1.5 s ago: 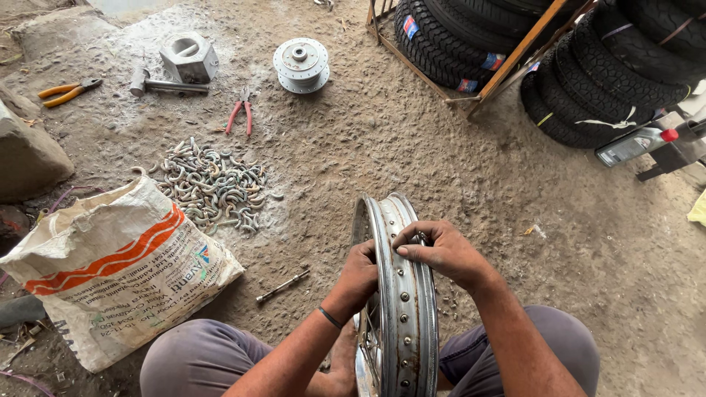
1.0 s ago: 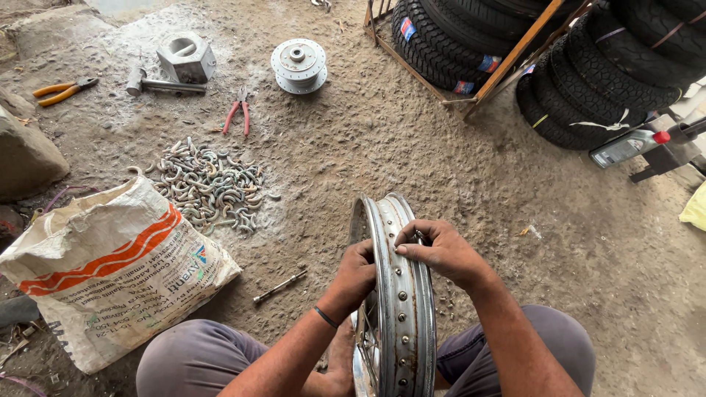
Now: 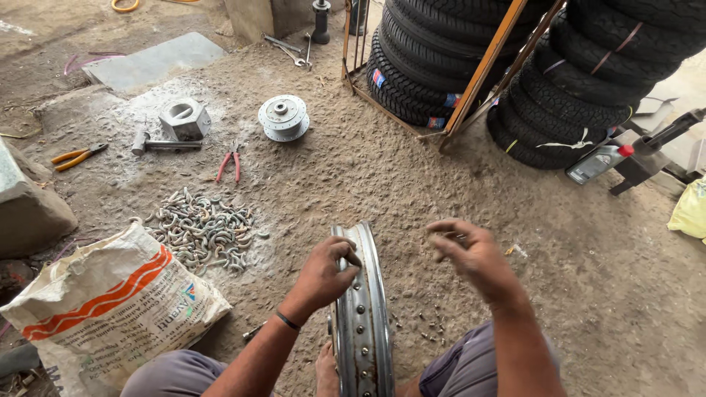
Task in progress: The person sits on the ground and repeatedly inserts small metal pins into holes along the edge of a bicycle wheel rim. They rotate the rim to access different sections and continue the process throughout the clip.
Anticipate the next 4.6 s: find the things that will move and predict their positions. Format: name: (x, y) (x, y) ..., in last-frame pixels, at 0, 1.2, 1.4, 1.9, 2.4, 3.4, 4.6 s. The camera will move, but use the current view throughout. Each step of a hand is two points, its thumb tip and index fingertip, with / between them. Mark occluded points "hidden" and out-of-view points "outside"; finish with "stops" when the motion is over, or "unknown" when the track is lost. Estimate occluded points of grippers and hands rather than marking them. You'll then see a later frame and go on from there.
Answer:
handful of small metal spoke nipples: (456, 239) (491, 249) (485, 249) (478, 257) (473, 260) (509, 258) (484, 255)
right hand: (436, 241)/(430, 233) (466, 246)/(461, 238) (463, 251)/(462, 240) (455, 257)/(454, 247) (451, 259)/(451, 247) (479, 246)/(482, 220) (459, 251)/(461, 235)

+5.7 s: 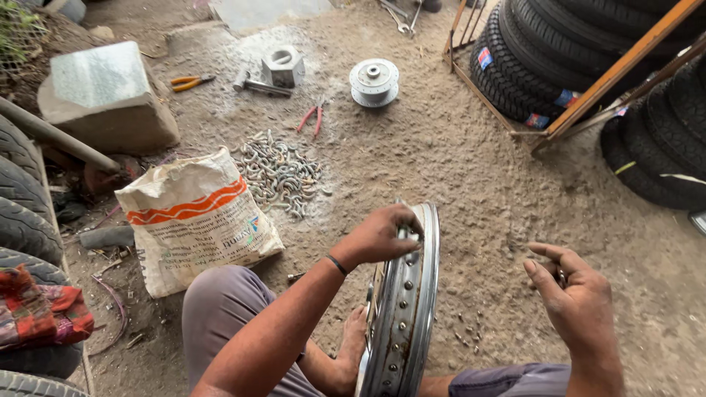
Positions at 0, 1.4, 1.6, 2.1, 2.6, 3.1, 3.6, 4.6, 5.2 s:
silver spoked wheel rim: (400, 307) (396, 300) (396, 300) (394, 299) (397, 296) (400, 301) (406, 301) (428, 312) (403, 279)
handful of small metal spoke nipples: (560, 277) (540, 274) (542, 272) (542, 272) (540, 275) (541, 271) (547, 282) (511, 309) (482, 270)
left hand: (419, 244)/(414, 236) (414, 241)/(414, 233) (412, 238)/(405, 230) (409, 242)/(404, 233) (412, 240)/(404, 230) (418, 241)/(410, 233) (421, 241)/(411, 239) (474, 283)/(486, 252) (396, 258)/(395, 251)
right hand: (530, 263)/(533, 245) (513, 264)/(515, 247) (512, 264)/(514, 248) (513, 264)/(514, 248) (512, 264)/(513, 249) (518, 263)/(519, 246) (517, 273)/(520, 254) (511, 279)/(507, 292) (475, 272)/(479, 276)

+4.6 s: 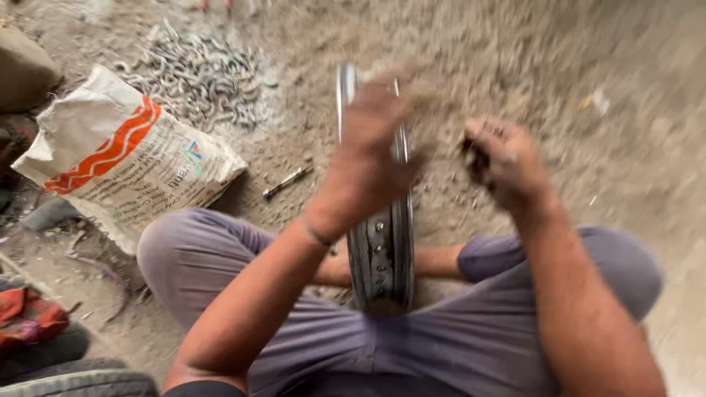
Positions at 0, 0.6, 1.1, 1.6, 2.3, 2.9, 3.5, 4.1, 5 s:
silver spoked wheel rim: (378, 204) (344, 174) (337, 193) (335, 188) (321, 176) (317, 159) (324, 187) (332, 182) (336, 184)
handful of small metal spoke nipples: (477, 158) (440, 123) hidden hidden hidden hidden hidden hidden hidden
left hand: (423, 150)/(427, 107) (327, 153)/(326, 144) (319, 149)/(335, 158) (303, 154)/(324, 152) (298, 156)/(321, 151) (293, 158)/(315, 148) (304, 161)/(324, 157) (310, 160)/(330, 149) (318, 162)/(334, 152)
right hand: (470, 124)/(469, 141) (433, 128)/(439, 131) (354, 152)/(346, 147) (355, 149)/(357, 143) (340, 122)/(329, 120) (328, 84)/(317, 84) (323, 122)/(328, 112) (362, 132)/(349, 141) (366, 170)/(356, 164)

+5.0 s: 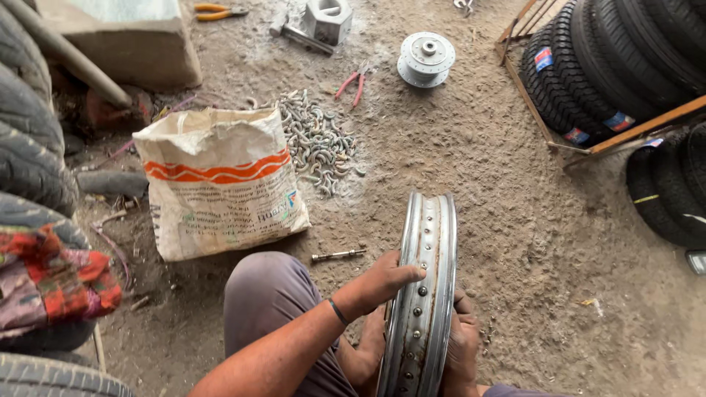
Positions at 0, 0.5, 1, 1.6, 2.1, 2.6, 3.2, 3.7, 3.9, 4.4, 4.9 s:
silver spoked wheel rim: (420, 298) (418, 290) (421, 301) (416, 296) (423, 290) (419, 286) (417, 272) (423, 273) (428, 276) (429, 293) (430, 285)
left hand: (422, 274)/(431, 271) (422, 267)/(431, 272) (420, 272)/(431, 271) (421, 269)/(433, 270) (419, 270)/(429, 267) (419, 268)/(431, 266) (417, 271)/(428, 261) (426, 259)/(438, 253) (431, 262)/(440, 265) (428, 265)/(437, 262) (430, 271)/(437, 268)
right hand: (451, 300)/(440, 290) (441, 247)/(454, 234) (452, 259)/(448, 254) (455, 212)/(444, 220) (455, 269)/(449, 273) (447, 290)/(440, 286) (441, 287)/(432, 281) (468, 241)/(460, 242) (451, 220)/(445, 215) (458, 288)/(452, 283) (463, 287)/(457, 283)

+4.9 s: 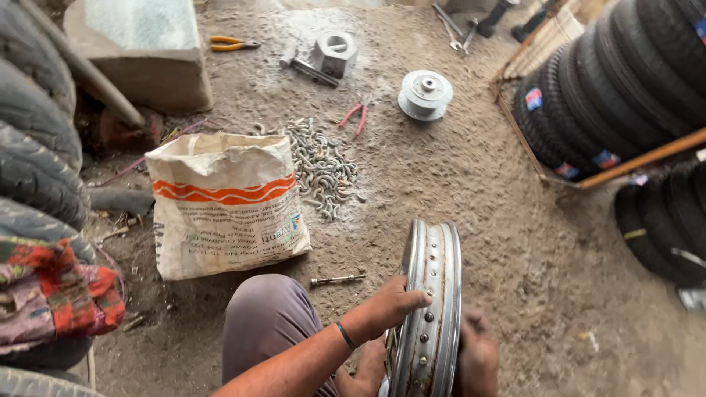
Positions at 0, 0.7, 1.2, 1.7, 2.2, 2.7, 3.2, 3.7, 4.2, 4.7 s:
silver spoked wheel rim: (426, 313) (425, 307) (428, 309) (425, 309) (424, 310) (424, 307) (425, 306) (426, 309) (444, 316) (455, 320)
handful of small metal spoke nipples: hidden hidden hidden hidden hidden hidden hidden hidden (547, 302) (506, 319)
left hand: (426, 300)/(433, 297) (425, 299)/(436, 297) (427, 299)/(434, 295) (425, 297)/(435, 295) (426, 297)/(438, 292) (424, 298)/(434, 299) (424, 298)/(433, 295) (428, 297)/(435, 291) (443, 304)/(453, 306) (465, 319)/(471, 305)
right hand: (458, 316)/(452, 312) (454, 281)/(450, 267) (457, 325)/(456, 314) (460, 306)/(459, 300) (446, 278)/(440, 264) (449, 328)/(449, 325) (450, 286)/(445, 276) (451, 282)/(443, 272) (536, 301)/(524, 295) (492, 319)/(491, 305)

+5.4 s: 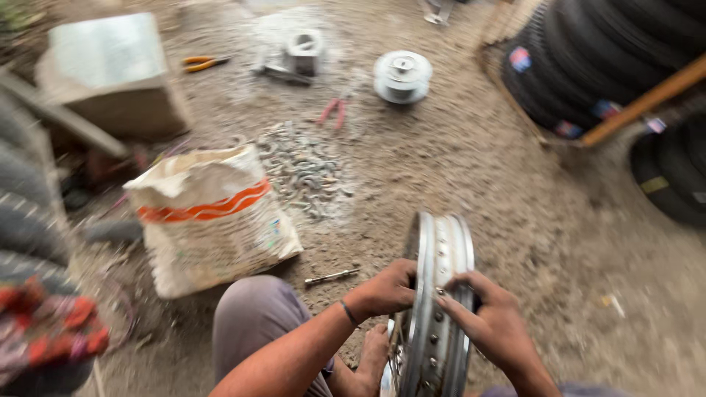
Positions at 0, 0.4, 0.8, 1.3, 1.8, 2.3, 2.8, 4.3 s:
silver spoked wheel rim: (432, 309) (432, 315) (429, 316) (421, 304) (419, 302) (419, 301) (423, 307) (424, 298)
handful of small metal spoke nipples: hidden hidden hidden (588, 315) (467, 314) (464, 313) (471, 288) (471, 289)
left hand: (437, 304)/(444, 292) (429, 299)/(435, 291) (433, 297)/(437, 292) (419, 296)/(426, 293) (417, 299)/(428, 283) (423, 297)/(434, 290) (431, 297)/(437, 282) (435, 298)/(442, 286)
right hand: (442, 300)/(449, 286) (437, 295)/(443, 287) (431, 297)/(437, 288) (556, 292)/(655, 274) (442, 303)/(453, 270) (433, 304)/(433, 284) (438, 295)/(437, 286) (438, 293)/(440, 284)

